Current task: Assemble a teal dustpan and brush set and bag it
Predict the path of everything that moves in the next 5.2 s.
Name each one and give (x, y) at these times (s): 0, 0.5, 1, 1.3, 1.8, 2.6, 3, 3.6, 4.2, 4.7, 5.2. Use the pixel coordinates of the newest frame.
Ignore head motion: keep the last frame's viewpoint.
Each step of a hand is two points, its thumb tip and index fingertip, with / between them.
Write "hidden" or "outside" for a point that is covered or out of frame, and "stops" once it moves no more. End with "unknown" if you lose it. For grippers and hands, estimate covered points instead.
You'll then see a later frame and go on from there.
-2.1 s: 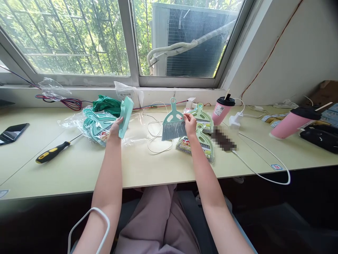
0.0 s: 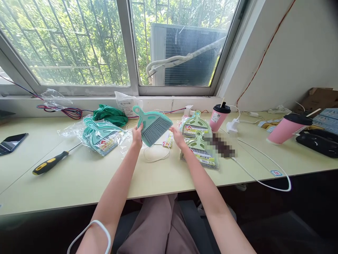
teal dustpan: (153, 125) (148, 125) (152, 128) (156, 126) (158, 127) (159, 127) (159, 128) (167, 123) (164, 127) (161, 127) hidden
small teal hand brush: (154, 127) (150, 126) (153, 129) (155, 128) (157, 128) (160, 129) (160, 129) (168, 125) (164, 128) (162, 129) hidden
colorful printed label card: (168, 143) (165, 138) (176, 126) (158, 134) (162, 134) (162, 133) (163, 132) (170, 128) (168, 130) (167, 130) hidden
clear plastic bag: (126, 143) (126, 143) (126, 143) (126, 143) (126, 143) (126, 143) (126, 143) (128, 142) (145, 140) (144, 135) hidden
left hand: (144, 123)/(144, 125) (142, 127)/(140, 125) (145, 129)/(142, 128) (151, 129)/(147, 129) (158, 134)/(151, 127) (158, 135)/(152, 123) (158, 133)/(153, 125) (145, 138)/(144, 133) (147, 142)/(147, 136) (142, 134)/(143, 136) unknown
right hand: (172, 129)/(167, 129) (169, 141)/(164, 136) (175, 124)/(174, 122) (157, 136)/(157, 130) (162, 132)/(162, 127) (165, 131)/(165, 130) (165, 132)/(165, 130) (172, 129)/(173, 126) (170, 131)/(170, 128) (170, 130)/(169, 127) unknown

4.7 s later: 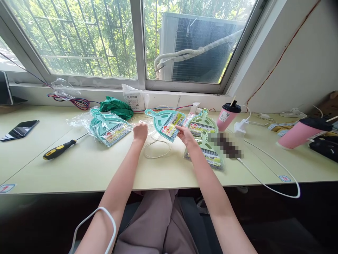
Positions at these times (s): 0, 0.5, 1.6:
teal dustpan: (167, 123) hidden (160, 125)
colorful printed label card: (173, 126) hidden (166, 129)
clear plastic bag: (149, 129) hidden (131, 106)

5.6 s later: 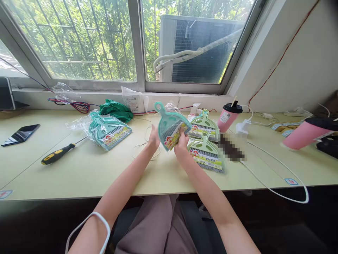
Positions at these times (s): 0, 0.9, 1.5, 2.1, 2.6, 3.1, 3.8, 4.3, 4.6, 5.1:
teal dustpan: (172, 128) (177, 124) (174, 122) (170, 123) (170, 125) (169, 125) (149, 121) (153, 127) (158, 124) (162, 123)
small teal hand brush: (173, 130) (178, 126) (175, 125) (170, 125) (170, 127) (169, 127) (150, 123) (154, 129) (158, 125) (162, 125)
colorful printed label card: (176, 135) (180, 132) (178, 130) (174, 130) (174, 132) (172, 132) (153, 125) (155, 132) (160, 129) (164, 130)
clear plastic bag: (170, 124) (178, 126) (175, 125) (171, 125) (171, 127) (170, 127) (150, 125) (154, 130) (158, 125) (162, 125)
left hand: (154, 120)/(167, 121) (174, 134)/(170, 130) (174, 133)/(167, 129) (169, 130)/(167, 128) (170, 135)/(166, 129) (168, 135)/(166, 130) (144, 131)/(143, 127) (148, 135)/(148, 131) (154, 134)/(153, 130) (159, 135)/(159, 129)
right hand: (182, 127)/(181, 128) (186, 131)/(189, 130) (179, 132)/(186, 127) (175, 132)/(184, 125) (175, 133)/(182, 127) (175, 132)/(180, 126) (172, 128)/(171, 118) (170, 127)/(171, 128) (175, 124)/(175, 126) (179, 125)/(180, 123)

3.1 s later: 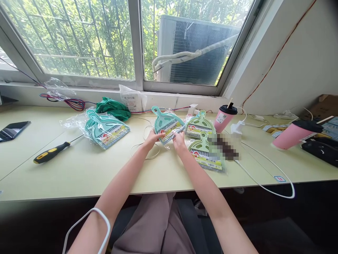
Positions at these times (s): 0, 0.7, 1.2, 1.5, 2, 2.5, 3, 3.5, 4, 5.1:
teal dustpan: (167, 125) (148, 120) (152, 127) (157, 123) (161, 123) (166, 122) (171, 121) (173, 122) (172, 122) (164, 120)
small teal hand brush: (168, 126) (149, 122) (153, 128) (157, 125) (161, 124) (166, 124) (171, 123) (172, 124) (172, 123) (164, 122)
colorful printed label card: (171, 131) (151, 125) (154, 131) (159, 129) (163, 129) (167, 129) (170, 128) (171, 128) (170, 127) (164, 129)
clear plastic bag: (169, 126) (149, 124) (153, 129) (157, 125) (161, 124) (166, 124) (171, 122) (172, 123) (172, 122) (164, 122)
left hand: (167, 135)/(164, 129) (143, 130)/(142, 126) (147, 134)/(147, 130) (153, 133)/(151, 129) (158, 134)/(158, 129) (159, 132)/(158, 121) (167, 136)/(165, 124) (163, 132)/(162, 125) (161, 126)/(160, 127) unknown
right hand: (173, 132)/(179, 126) (171, 128)/(170, 118) (169, 127)/(170, 128) (174, 124)/(174, 126) (177, 125)/(179, 123) unknown

